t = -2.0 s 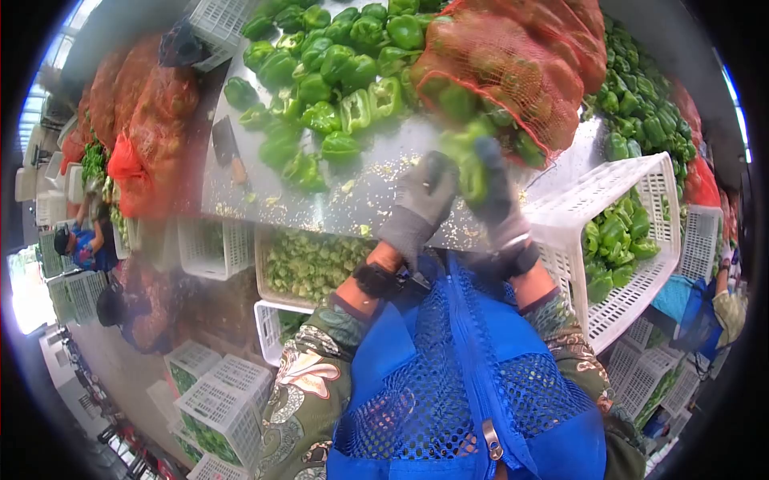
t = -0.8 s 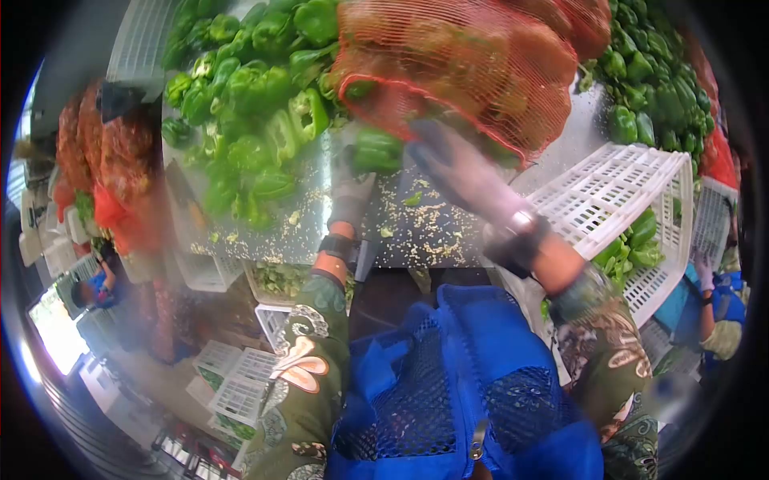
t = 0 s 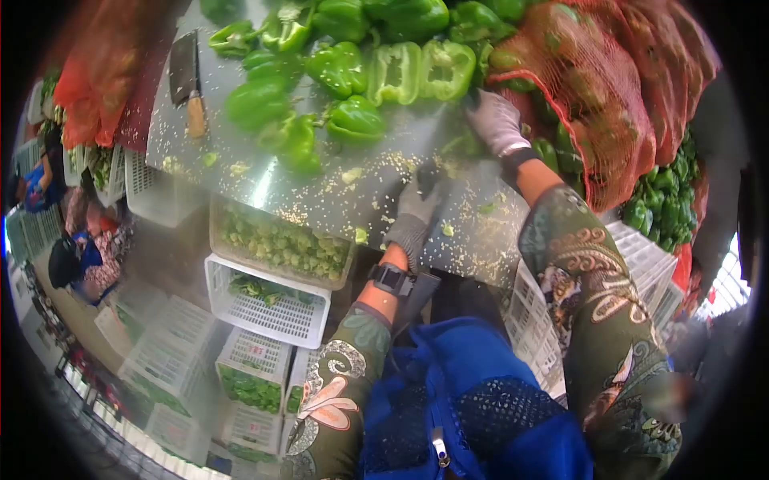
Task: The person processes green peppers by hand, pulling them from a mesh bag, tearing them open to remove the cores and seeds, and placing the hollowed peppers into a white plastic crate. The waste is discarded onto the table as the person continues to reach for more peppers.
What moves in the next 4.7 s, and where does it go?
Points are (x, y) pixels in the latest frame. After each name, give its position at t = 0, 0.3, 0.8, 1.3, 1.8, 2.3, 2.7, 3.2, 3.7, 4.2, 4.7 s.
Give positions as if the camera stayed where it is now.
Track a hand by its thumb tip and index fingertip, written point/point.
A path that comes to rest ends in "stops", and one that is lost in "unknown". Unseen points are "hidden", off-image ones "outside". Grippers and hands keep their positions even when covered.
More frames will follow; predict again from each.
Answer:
green bell pepper: (452, 152) (483, 180) (611, 345) (651, 347) (612, 331) (621, 361) (615, 355) (543, 349) (575, 392) (581, 374) (578, 314)
torn green pepper half: hidden hidden hidden (488, 56) (439, 181) (400, 160) stops
red mesh bag of peppers: (601, 90) (608, 116) stops
left hand: (439, 186)/(416, 166) (475, 209)/(453, 158) (580, 338)/(625, 314) (536, 57)/(555, 41) (451, 202)/(445, 173) (570, 331)/(611, 303) (549, 360)/(560, 338) (466, 381)/(463, 352) (565, 370)/(537, 367) (552, 350)/(560, 314) (296, 286)/(289, 266)
right hand: (462, 100)/(473, 98) (501, 154)/(493, 142) (559, 273)/(573, 228) (667, 285)/(665, 253) (641, 299)/(627, 265) (615, 345)/(607, 323) (594, 303)/(609, 279) (591, 289)/(559, 267) (620, 331)/(597, 328) (596, 348)/(581, 313) (583, 271)/(582, 246)

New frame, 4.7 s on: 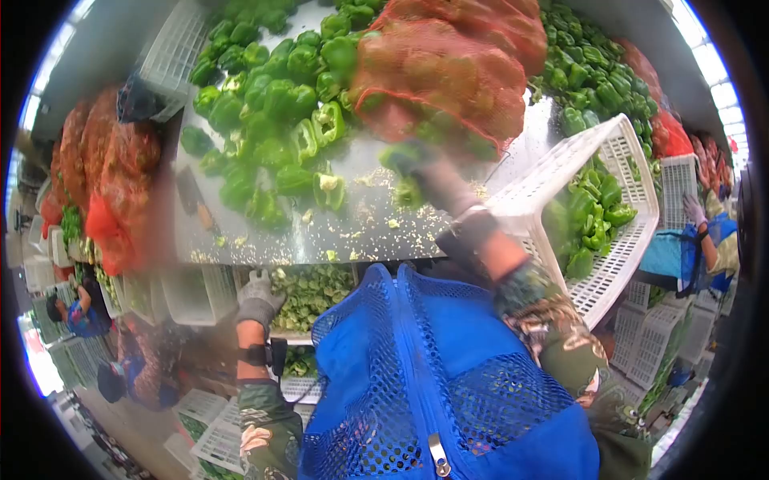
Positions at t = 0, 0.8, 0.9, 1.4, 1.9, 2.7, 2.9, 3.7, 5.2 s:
torn green pepper half: (329, 190) (329, 190) (329, 190) (331, 167) (348, 163) (374, 177) (359, 177) (333, 215) (620, 149)
left hand: (275, 278)/(269, 268) (347, 232)/(335, 227) (345, 233)/(333, 227) (342, 168)/(315, 177) (341, 175)/(321, 161) (364, 207)/(348, 177) (369, 203)/(352, 194) (293, 212)/(297, 197) (359, 149)/(350, 144)
right hand: (410, 153)/(404, 143) (591, 167)/(602, 158) (586, 171)/(592, 162) (524, 93)/(515, 84) (357, 162)/(363, 142) (368, 192)/(361, 161) (362, 185)/(357, 149) (330, 204)/(309, 201) (605, 160)/(618, 129)

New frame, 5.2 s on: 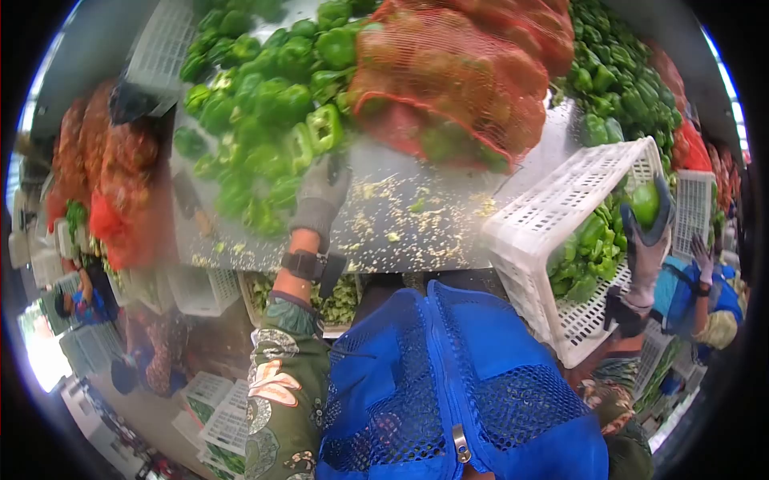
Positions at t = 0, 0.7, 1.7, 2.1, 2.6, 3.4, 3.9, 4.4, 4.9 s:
green bell pepper: hidden hidden (349, 193) (358, 188) (347, 291) (374, 231) (396, 219) (423, 200) (407, 225)
left hand: (354, 173)/(345, 165) (454, 132)/(409, 106) (334, 229)/(334, 219) (360, 213)/(337, 189) (355, 317)/(338, 257) (334, 184)/(349, 187) (401, 222)/(371, 173) (419, 222)/(386, 170) (391, 254)/(381, 210)
right hand: (627, 213)/(648, 182) (505, 124)/(499, 113) (344, 188)/(346, 172) (357, 171)/(359, 163) (375, 239)/(320, 259) (380, 247)/(368, 222) (414, 239)/(410, 212) (409, 215)/(419, 181) (409, 252)/(416, 212)

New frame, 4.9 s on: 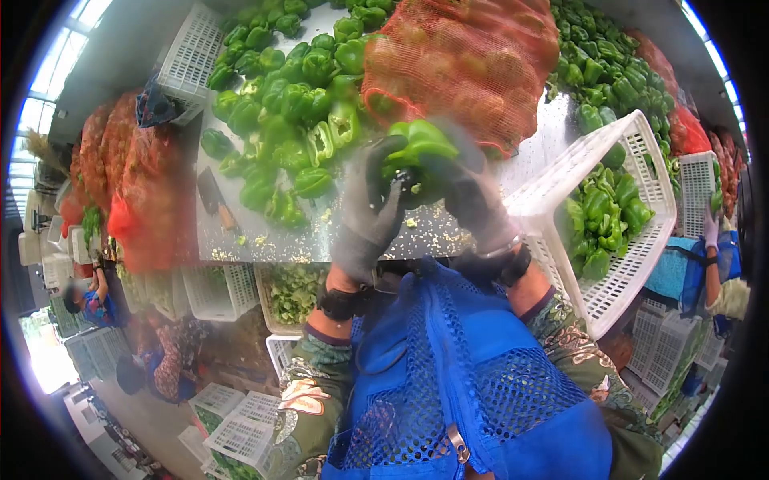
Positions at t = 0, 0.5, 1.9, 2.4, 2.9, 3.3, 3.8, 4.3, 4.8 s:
green bell pepper: (421, 150) (407, 146) (484, 177) (487, 165) (489, 151) (490, 140) (453, 143) (435, 152) (431, 152)
torn green pepper half: hidden hidden (420, 160) (600, 84) (558, 124) hidden hidden hidden hidden
left hand: (409, 180)/(399, 139) (384, 157)/(375, 135) (434, 168)/(438, 151) (568, 87)/(578, 59) (541, 134)/(525, 93) (457, 165)/(454, 152) (434, 193)/(426, 161) (420, 179)/(421, 164) (308, 268)/(293, 246)
right hand: (424, 170)/(427, 138) (408, 179)/(406, 143) (468, 177)/(463, 158) (481, 175)/(479, 159) (496, 164)/(481, 154) (496, 149)/(485, 131) (457, 154)/(443, 145) (440, 171)/(431, 153) (437, 151)/(417, 126)

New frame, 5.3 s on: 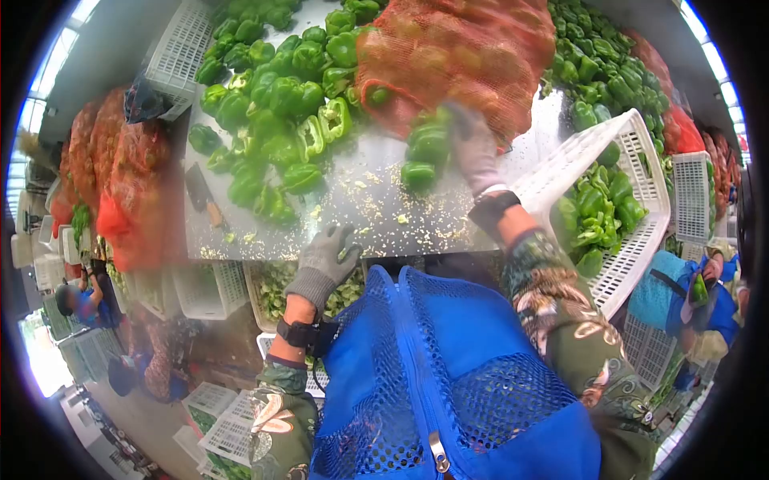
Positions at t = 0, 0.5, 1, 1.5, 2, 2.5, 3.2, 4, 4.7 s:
green bell pepper: (440, 122) (502, 127) (629, 147) hidden hidden hidden hidden hidden hidden
large green bell pepper: (427, 144) (427, 144) (427, 144) (431, 139) (414, 139) (397, 113) (333, 193) (289, 199) (406, 153)
left hand: (355, 249)/(348, 228) (415, 221)/(409, 199) (419, 199)/(412, 175) (434, 163)/(426, 117) (423, 168)/(413, 131) (405, 138)/(370, 105) (328, 185)/(308, 167) (253, 204)/(257, 179) (279, 190)/(265, 181)
right hand: (447, 127)/(443, 107) (520, 116)/(505, 97) (632, 154)/(635, 127) (477, 154)/(473, 146) (426, 136)/(430, 131) (433, 103)/(411, 105) (359, 192)/(333, 184) (311, 216)/(309, 172) (436, 121)/(388, 113)

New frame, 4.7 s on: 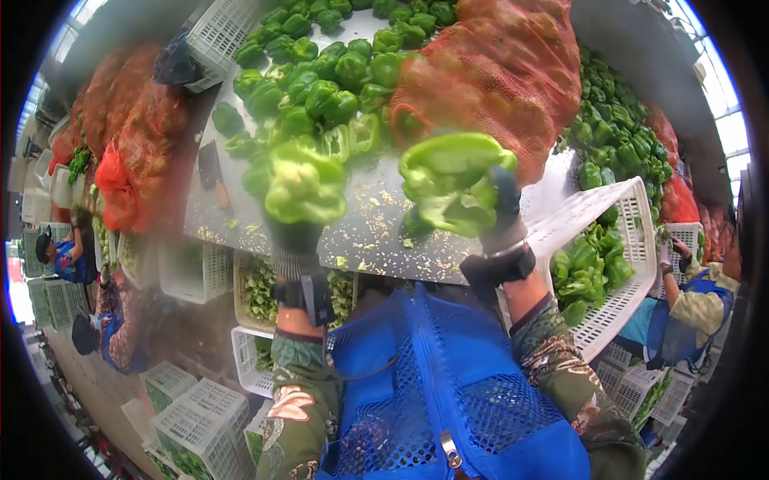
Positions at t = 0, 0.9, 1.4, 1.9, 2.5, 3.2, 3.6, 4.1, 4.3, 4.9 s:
large green bell pepper: (457, 182) (530, 189) (413, 199) (409, 242) (379, 217) (549, 202) (582, 171) (647, 229) hidden hidden
torn green pepper half: (304, 184) (379, 208) (357, 197) (357, 197) (357, 197) (357, 197) (357, 197) (357, 197) (357, 197) (366, 194)
left hand: (314, 188)/(301, 176) (364, 188)/(355, 182) (404, 209)/(388, 180) (409, 209)/(406, 180) (405, 248)/(397, 216) (483, 242)/(500, 213) (490, 182)/(492, 175) (365, 242)/(361, 227) (374, 258)/(366, 246) (359, 200)/(343, 187)
right hand: (488, 161)/(444, 143) (572, 189)/(529, 163) (416, 209)/(406, 178) (439, 196)/(393, 188) (410, 205)/(385, 197) (583, 200)/(546, 172) (546, 176)/(571, 150) (637, 229)/(649, 220) (621, 236)/(630, 231) (579, 176)/(575, 158)

